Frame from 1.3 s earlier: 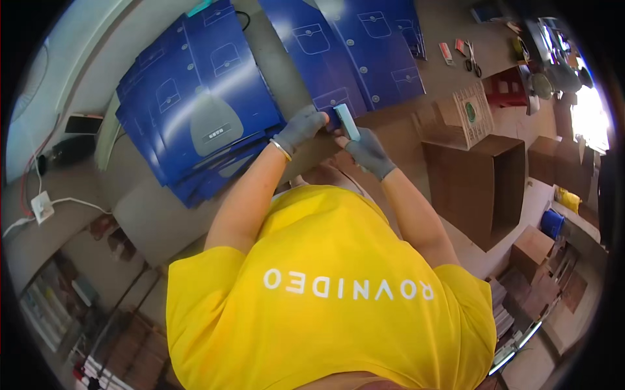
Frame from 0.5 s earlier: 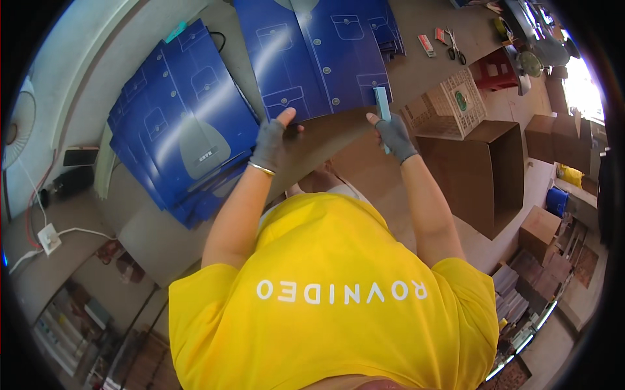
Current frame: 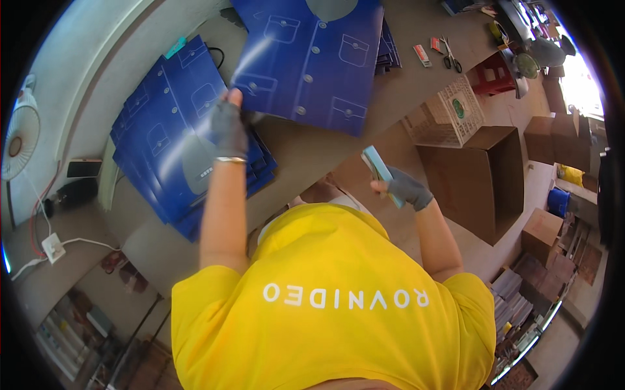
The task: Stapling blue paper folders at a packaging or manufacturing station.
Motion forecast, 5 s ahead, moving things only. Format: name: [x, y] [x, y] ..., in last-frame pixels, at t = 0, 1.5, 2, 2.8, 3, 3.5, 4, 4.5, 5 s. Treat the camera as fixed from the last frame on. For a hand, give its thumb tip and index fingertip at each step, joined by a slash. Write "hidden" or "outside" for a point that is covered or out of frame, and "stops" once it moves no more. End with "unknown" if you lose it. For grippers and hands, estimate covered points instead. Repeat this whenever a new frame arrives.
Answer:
light blue stapler: [381, 173] [326, 143] [376, 120] [367, 145] [366, 145] [325, 150] [315, 145] [378, 119] [371, 123]
blue jacket-print paper folder: [311, 54] [299, 63] [288, 63] [165, 130] stops
blue jacket-print paper folder: hidden hidden hidden [319, 35] [319, 34] [300, 62] [304, 67] [302, 64] [305, 59]
left hand: [239, 94]/[232, 86] [304, 126]/[308, 134] [268, 123]/[267, 119] [231, 99]/[231, 100] [287, 72]/[265, 76] [289, 125]/[293, 129] [294, 130]/[297, 126] [265, 117]/[268, 113] [291, 118]/[297, 118]
right hand: [374, 180]/[374, 180] [320, 158]/[328, 161] [361, 122]/[369, 130] [354, 153]/[357, 150] [351, 152]/[353, 149] [317, 161]/[316, 156] [306, 160]/[309, 158] [363, 119]/[365, 122] [355, 125]/[361, 135]

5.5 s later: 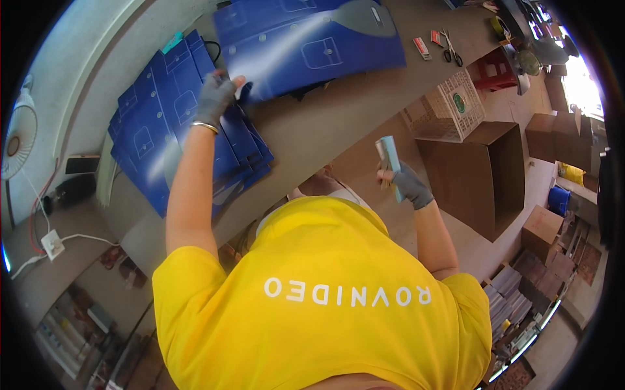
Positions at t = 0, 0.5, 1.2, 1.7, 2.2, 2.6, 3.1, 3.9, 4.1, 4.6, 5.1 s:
light blue stapler: [391, 164] [379, 144] [338, 137] [379, 117] [356, 147] [355, 148] [331, 147] [364, 122] [378, 117] [355, 134] [400, 152]
blue jacket-print paper folder: [311, 41] [332, 44] [317, 55] [299, 59] [181, 110] [170, 119] stops
blue jacket-print paper folder: hidden hidden hidden hidden [320, 25] [318, 19] [308, 55] [301, 59] [300, 59] [295, 62] [303, 41]
left hand: [250, 83]/[249, 80] [329, 97]/[329, 90] [308, 117]/[306, 107] [278, 118]/[276, 106] [163, 167]/[140, 164] [286, 60]/[259, 62] [292, 119]/[295, 120] [269, 115]/[274, 111] [267, 115]/[271, 112] [320, 120]/[324, 121] [242, 67]/[228, 60]
right hand: [379, 176]/[376, 170] [373, 155]/[370, 148] [330, 150]/[333, 152] [365, 122]/[375, 131] [339, 161]/[340, 159] [341, 163]/[339, 152] [321, 160]/[316, 147] [347, 124]/[350, 124] [363, 120]/[369, 128] [337, 139]/[342, 144] [387, 158]/[388, 155]

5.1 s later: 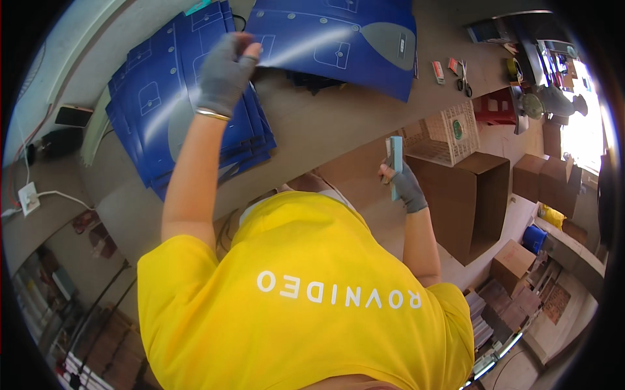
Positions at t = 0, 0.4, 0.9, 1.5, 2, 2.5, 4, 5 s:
light blue stapler: [396, 163] [412, 144] [352, 144] [378, 131] [373, 130] [352, 149] [338, 125] [358, 169]
blue jacket-print paper folder: [332, 37] [335, 40] [337, 56] [332, 57] [317, 55] [202, 74] [201, 68] [201, 68]
blue jacket-print paper folder: hidden hidden hidden hidden hidden [349, 27] [342, 57] [328, 43]
left hand: [262, 49]/[249, 39] [382, 102]/[381, 107] [330, 122]/[331, 126] [295, 110]/[297, 101] [277, 113]/[277, 100] [174, 124]/[151, 115] [298, 106]/[304, 97] [292, 87]/[291, 84]
right hand: [383, 166]/[383, 164] [399, 147]/[399, 142] [342, 155]/[343, 153] [362, 132]/[362, 135] [356, 134]/[362, 144] [338, 156]/[335, 157] [326, 135]/[331, 127] [349, 180]/[344, 169]

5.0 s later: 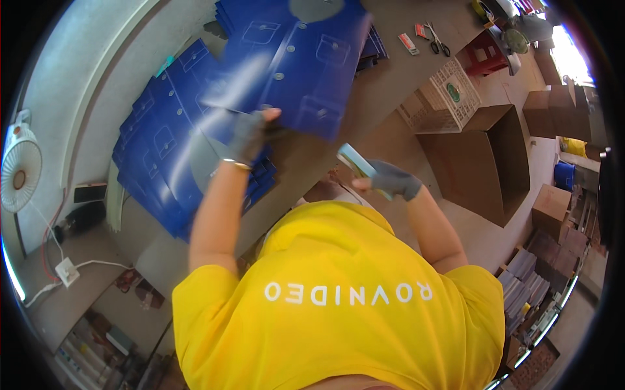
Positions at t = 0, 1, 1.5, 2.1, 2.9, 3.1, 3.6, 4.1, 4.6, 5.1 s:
light blue stapler: [360, 167] [361, 166] [338, 148] [382, 117] [331, 143] [291, 113] [233, 125] [344, 178] [366, 186] [411, 188]
blue jacket-print paper folder: [288, 58] [302, 66] [306, 70] [297, 66] [175, 148] [170, 155] [169, 149] [159, 166] stops
blue jacket-print paper folder: hidden hidden hidden hidden [280, 22] [280, 22] [280, 22] [280, 22] [289, 19] [300, 23]
left hand: [272, 111]/[271, 108] [305, 129]/[306, 120] [311, 133]/[308, 122] [286, 133]/[284, 123] [179, 215]/[167, 211] [160, 206]/[150, 220] [183, 186]/[155, 199] [199, 192]/[186, 182] [272, 75]/[270, 83] [270, 80]/[268, 86]
right hand: [353, 180]/[348, 171] [352, 174]/[351, 172] [331, 162]/[334, 163] [370, 124]/[376, 129] [321, 157]/[324, 155] [281, 129]/[285, 123] [236, 144]/[242, 128] [337, 173]/[332, 177] [357, 182]/[353, 182] [405, 182]/[402, 182]

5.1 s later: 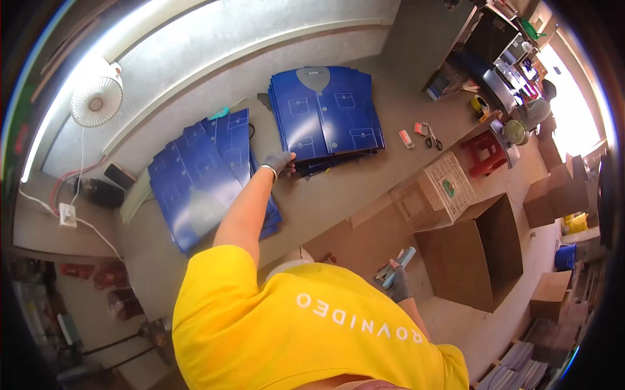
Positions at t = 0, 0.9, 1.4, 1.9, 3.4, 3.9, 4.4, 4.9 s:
light blue stapler: [396, 266] [324, 210] [319, 208] [371, 199] [345, 211] [325, 212] [369, 197] [340, 220]
blue jacket-print paper folder: [325, 112] [317, 145] [319, 146] [316, 144] [323, 137] [323, 143] [315, 141] [215, 156]
left hand: [295, 154]/[292, 159] [307, 203]/[311, 203] [305, 194]/[310, 197] [283, 188]/[290, 185] [319, 186]/[321, 186] [308, 192]/[311, 194] [289, 186]/[291, 181] [181, 200]/[180, 190]
right hand: [391, 260]/[389, 261] [316, 223]/[313, 217] [310, 218]/[313, 220] [360, 204]/[362, 205] [337, 220]/[339, 217] [319, 221]/[322, 225] [357, 202]/[364, 210] [328, 229]/[328, 230]

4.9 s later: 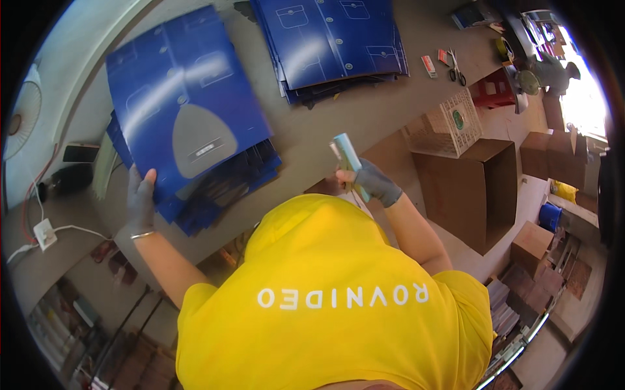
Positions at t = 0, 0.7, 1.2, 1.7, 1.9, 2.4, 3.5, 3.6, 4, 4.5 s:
light blue stapler: [351, 161] [342, 140] [331, 143] [380, 121] [380, 122] [357, 166] [344, 145] [339, 147] [356, 139] [377, 130]
blue jacket-print paper folder: [183, 96] [168, 117] stops
blue jacket-print paper folder: [332, 31] [324, 38] [324, 63] [314, 61] [314, 61] [309, 58] [329, 60] [325, 62] [319, 61] [313, 62]
left hand: [151, 168]/[148, 153] [300, 90]/[298, 102] [310, 130]/[317, 126] [278, 121]/[285, 115] [279, 122]/[285, 116] [325, 111]/[322, 105] [319, 121]/[321, 113] [313, 125]/[316, 119] [303, 123]/[305, 116] [286, 126]/[284, 111]
right hand: [337, 174]/[336, 170] [331, 150]/[330, 149] [322, 158]/[328, 162] [365, 125]/[366, 128] [367, 127]/[371, 135] [347, 179]/[347, 175] [335, 157]/[337, 158] [330, 160]/[335, 162] [344, 144]/[344, 143] [364, 135]/[372, 144]

